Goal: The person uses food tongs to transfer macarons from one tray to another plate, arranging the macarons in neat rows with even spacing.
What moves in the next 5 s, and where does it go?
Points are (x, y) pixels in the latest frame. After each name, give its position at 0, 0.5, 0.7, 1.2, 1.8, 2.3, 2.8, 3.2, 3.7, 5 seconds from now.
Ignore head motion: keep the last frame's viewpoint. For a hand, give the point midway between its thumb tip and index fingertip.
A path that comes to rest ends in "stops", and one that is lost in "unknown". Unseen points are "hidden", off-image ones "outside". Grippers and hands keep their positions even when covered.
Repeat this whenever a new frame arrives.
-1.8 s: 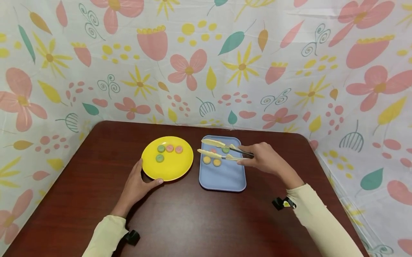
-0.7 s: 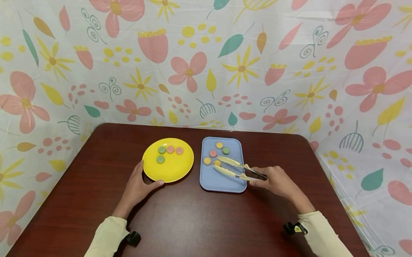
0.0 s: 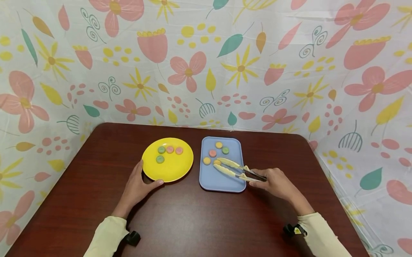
cream-tipped food tongs: (241, 172) (241, 170) (241, 165) (228, 159) (207, 156) (197, 157) (193, 159) (198, 156) (225, 150) (230, 166)
yellow macaron: (217, 163) (217, 160) (216, 156) (203, 152) (184, 151) (173, 153) (170, 157) stops
right hand: (257, 177) (257, 175) (257, 171) (245, 165) (225, 161) (212, 161) (208, 164) (214, 160) (242, 154) (247, 169)

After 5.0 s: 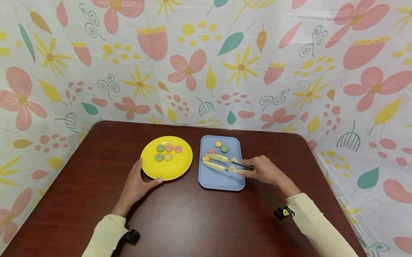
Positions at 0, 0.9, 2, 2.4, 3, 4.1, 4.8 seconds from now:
cream-tipped food tongs: (229, 165) (232, 161) (222, 156) (216, 155) (205, 157) (208, 156) (238, 153)
yellow macaron: (206, 159) (208, 154) (198, 150) (191, 150) (182, 154) (178, 157) (178, 157)
right hand: (246, 168) (248, 166) (239, 160) (232, 159) (221, 159) (226, 158) (253, 157)

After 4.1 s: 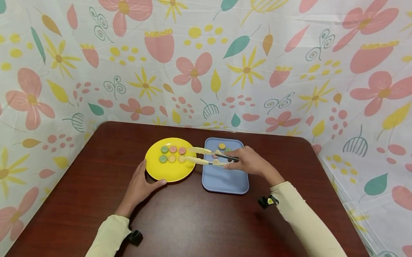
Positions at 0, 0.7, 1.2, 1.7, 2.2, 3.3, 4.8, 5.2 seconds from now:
cream-tipped food tongs: (212, 158) (242, 155) (239, 161) (239, 162) (240, 162) (229, 156) (190, 165) (194, 164)
pink macaron: (215, 154) (215, 154) (215, 154) (215, 154) (216, 154) (202, 148) (160, 169) (159, 166)
right hand: (230, 161) (258, 160) (254, 165) (254, 167) (255, 168) (246, 160) (207, 167) (212, 167)

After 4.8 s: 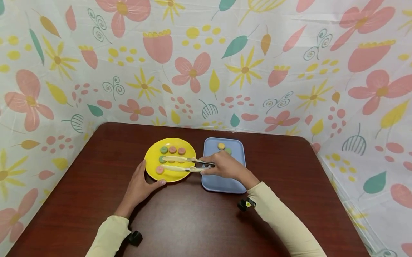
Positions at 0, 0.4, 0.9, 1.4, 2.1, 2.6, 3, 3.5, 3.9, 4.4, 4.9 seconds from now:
cream-tipped food tongs: (189, 165) (194, 164) (223, 156) (242, 155) (253, 156) (251, 158) (250, 158) (250, 158) (252, 157) (251, 152) (245, 151)
green macaron: (228, 151) (228, 151) (228, 151) (228, 151) (228, 151) (228, 151) (228, 151) (228, 151) (229, 149) (226, 144) (218, 144)
right hand: (207, 167) (211, 167) (239, 160) (257, 160) (268, 163) (267, 164) (266, 165) (266, 165) (268, 164) (268, 158) (260, 157)

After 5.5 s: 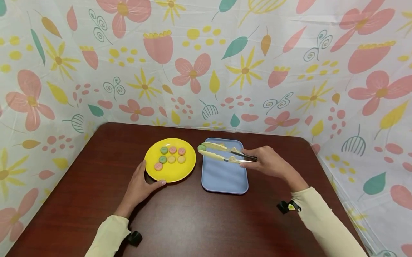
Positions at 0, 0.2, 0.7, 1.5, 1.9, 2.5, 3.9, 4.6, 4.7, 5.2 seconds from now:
cream-tipped food tongs: (228, 154) (222, 155) (211, 157) (198, 165) (195, 168) (194, 167) (226, 148) (242, 147) (243, 148) (243, 151)
green macaron: (202, 148) (196, 149) (184, 152) (173, 163) (171, 166) stops
right hand: (246, 158) (240, 160) (229, 161) (215, 168) (212, 171) (211, 170) (243, 153) (257, 152) (258, 152) (259, 155)

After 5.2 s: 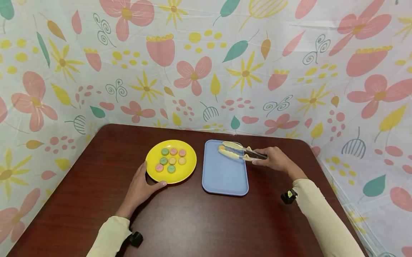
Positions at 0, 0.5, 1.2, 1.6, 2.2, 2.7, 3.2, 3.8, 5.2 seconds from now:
cream-tipped food tongs: (243, 153) (243, 153) (244, 154) (245, 153) (242, 151) (233, 154) (221, 159) (210, 166) (208, 167)
yellow macaron: (221, 148) (222, 148) (223, 148) (223, 147) (217, 144) (205, 149) (194, 156) (184, 164) (182, 168)
right hand: (259, 157) (258, 158) (259, 159) (260, 158) (258, 156) (250, 157) (239, 163) (228, 168) (227, 168)

